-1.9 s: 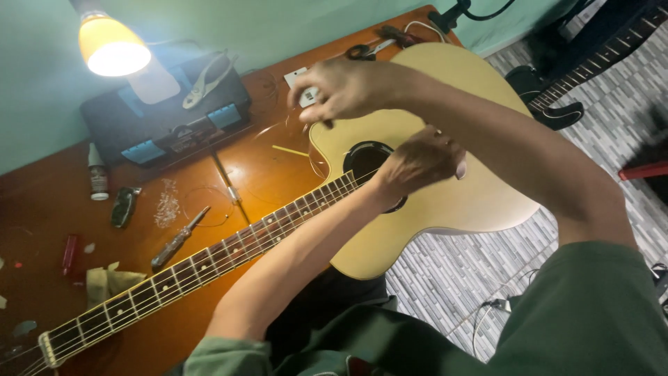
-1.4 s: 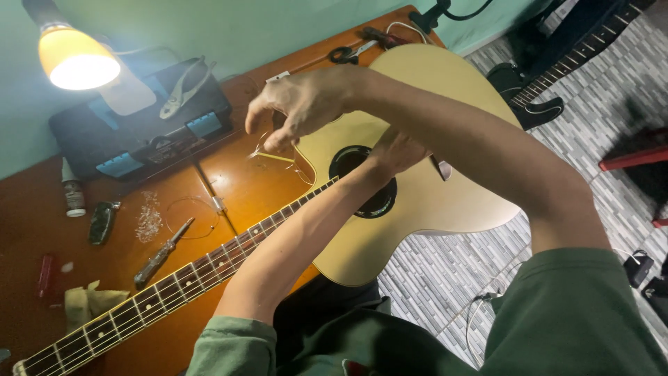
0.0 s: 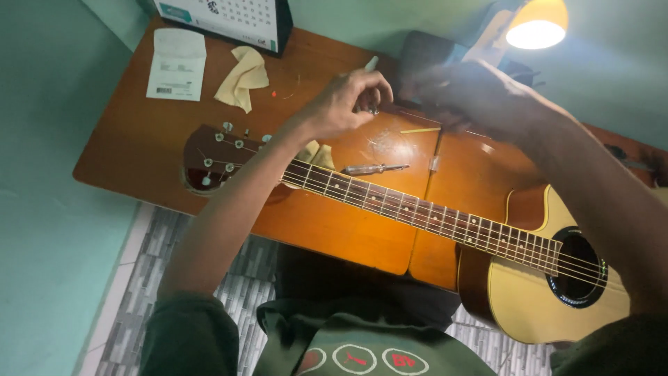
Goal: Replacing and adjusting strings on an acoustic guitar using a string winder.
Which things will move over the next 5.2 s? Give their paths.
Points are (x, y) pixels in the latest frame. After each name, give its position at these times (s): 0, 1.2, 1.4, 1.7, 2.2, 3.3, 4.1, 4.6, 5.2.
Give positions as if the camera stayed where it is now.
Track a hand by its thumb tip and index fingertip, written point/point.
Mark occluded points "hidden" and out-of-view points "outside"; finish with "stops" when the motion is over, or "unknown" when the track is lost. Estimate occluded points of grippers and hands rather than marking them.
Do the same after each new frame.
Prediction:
thin steel guitar string: (412, 116) (252, 76) (221, 84) (225, 105) (261, 134) (242, 143) (259, 151) stops
left hand: (371, 113)/(386, 105) (188, 64)/(236, 66) (193, 101)/(212, 101) (177, 144)/(178, 142) (243, 192)/(244, 195) (231, 169)/(230, 162) (226, 171)/(227, 167) (228, 170)/(227, 166) (225, 165)/(230, 169)
right hand: (433, 96)/(410, 91) (254, 53)/(248, 67) (241, 71)/(233, 85) (229, 106)/(225, 117) (265, 149)/(268, 133) (233, 146)/(245, 147) (270, 148)/(267, 147) (268, 149)/(263, 148) (268, 151)/(267, 152)

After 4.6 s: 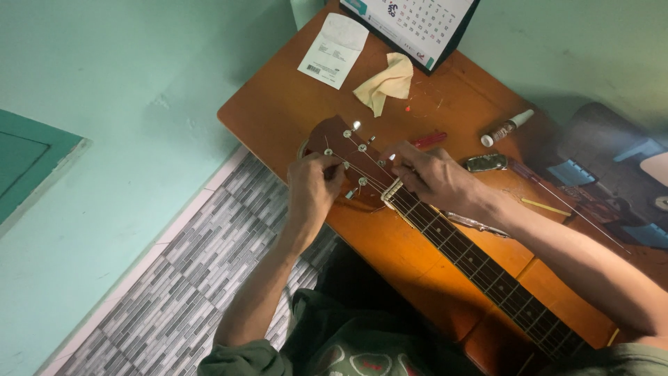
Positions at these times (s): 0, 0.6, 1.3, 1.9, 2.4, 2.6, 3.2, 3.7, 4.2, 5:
thin steel guitar string: (381, 165) (380, 164) (381, 167) (374, 143) (364, 145) (363, 144) (373, 142) (383, 135) (399, 143) (371, 158)
left hand: (343, 168)/(343, 164) (341, 161)/(343, 165) (355, 155)/(352, 174) (369, 147)/(360, 124) (372, 147)/(355, 122) (373, 146)/(358, 123) (320, 190)/(291, 172) (360, 213)/(373, 224) (355, 170)/(345, 157) (357, 156)/(356, 153)
right hand: (395, 170)/(390, 167) (393, 172)/(392, 172) (399, 182)/(393, 177) (383, 129)/(381, 115) (365, 157)/(366, 147) (357, 158)/(361, 147) (376, 146)/(377, 140) (401, 143)/(396, 138) (435, 138)/(431, 132) (435, 153)/(424, 130)

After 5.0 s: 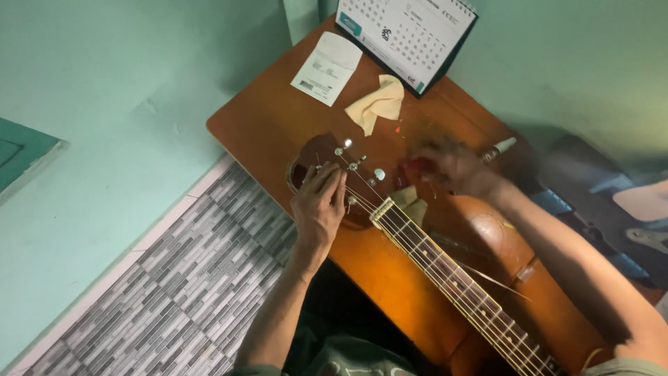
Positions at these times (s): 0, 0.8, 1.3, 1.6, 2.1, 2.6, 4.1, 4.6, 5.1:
red string winder: (419, 167) (370, 100) (384, 107) (387, 113) (433, 132) (427, 145) (411, 145) (425, 141) (433, 142)
right hand: (423, 176)/(413, 153) (378, 134)/(365, 134) (383, 135)/(371, 139) (378, 144)/(368, 151) (382, 144)/(384, 151) (381, 148)/(383, 162) (368, 135)/(363, 138) (377, 136)/(373, 145) (379, 147)/(393, 158)

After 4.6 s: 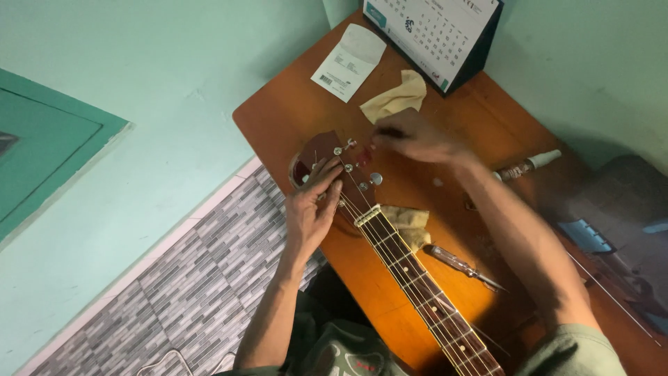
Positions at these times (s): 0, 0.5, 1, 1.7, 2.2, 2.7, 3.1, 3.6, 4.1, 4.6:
red string winder: (366, 154) (366, 157) (370, 163) (363, 157) (369, 165) (368, 157) (367, 157) (362, 154) (370, 140) (373, 139)
left hand: (337, 184)/(340, 168) (341, 185)/(339, 166) (339, 186)/(339, 167) (350, 199)/(341, 178) (351, 198)/(342, 174) (349, 196)/(341, 171) (340, 188)/(331, 161) (332, 190)/(321, 167) (333, 185)/(323, 155) (333, 186)/(338, 164)
right hand: (376, 137)/(374, 146) (375, 150)/(391, 162) (382, 161)/(391, 176) (367, 131)/(376, 147) (378, 159)/(399, 172) (375, 140)/(388, 160) (375, 141)/(376, 156) (365, 157)/(354, 158) (382, 159)/(361, 168) (385, 157)/(356, 167)

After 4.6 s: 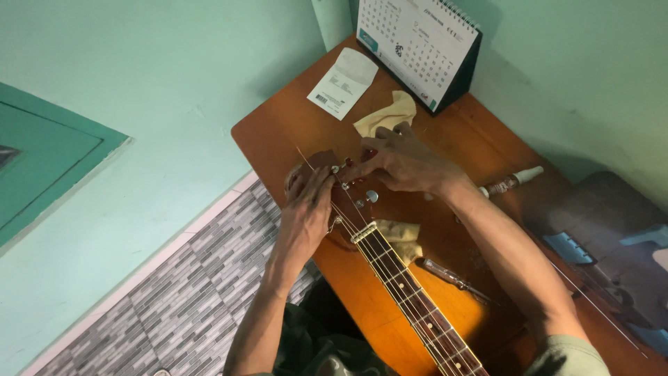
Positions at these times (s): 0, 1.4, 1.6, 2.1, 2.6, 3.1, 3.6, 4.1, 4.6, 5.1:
red string winder: (367, 157) (364, 170) (362, 181) (366, 174) (362, 182) (361, 175) (359, 173) (362, 178) (365, 182) (361, 175)
left hand: (329, 201)/(334, 179) (325, 215)/(332, 190) (321, 212)/(332, 188) (321, 209)/(338, 183) (322, 206)/(338, 184) (326, 202)/(339, 180) (320, 205)/(337, 179) stops
right hand: (378, 173)/(351, 182) (360, 176)/(339, 170) (373, 185)/(384, 192) (361, 179)/(363, 184) (369, 192)/(368, 183) (340, 191)/(370, 197) (338, 190)/(369, 189) (366, 179)/(379, 185) (369, 178)/(388, 193) (363, 151)/(363, 161)

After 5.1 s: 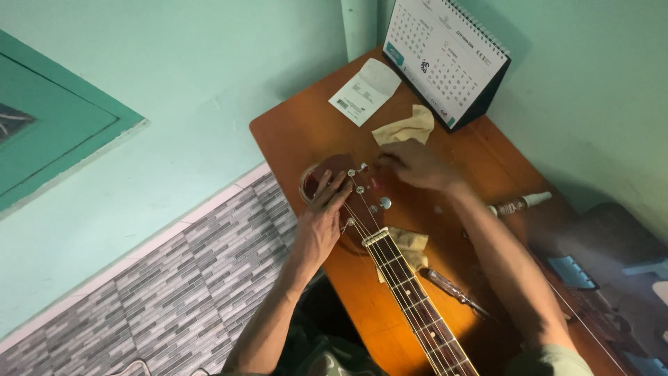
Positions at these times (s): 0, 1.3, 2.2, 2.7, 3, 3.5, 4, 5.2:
red string winder: (376, 181) (408, 166) (387, 164) (386, 171) (386, 176) (378, 175) (374, 177) (384, 179)
thin steel guitar string: (365, 209) (365, 224) (366, 211) stops
right hand: (381, 159)/(378, 168) (334, 229)/(331, 238) (408, 168)/(391, 143) (377, 159)/(384, 159) (379, 169)/(387, 179) (381, 168)/(375, 166) (387, 161)/(386, 171) (392, 173)/(389, 175)

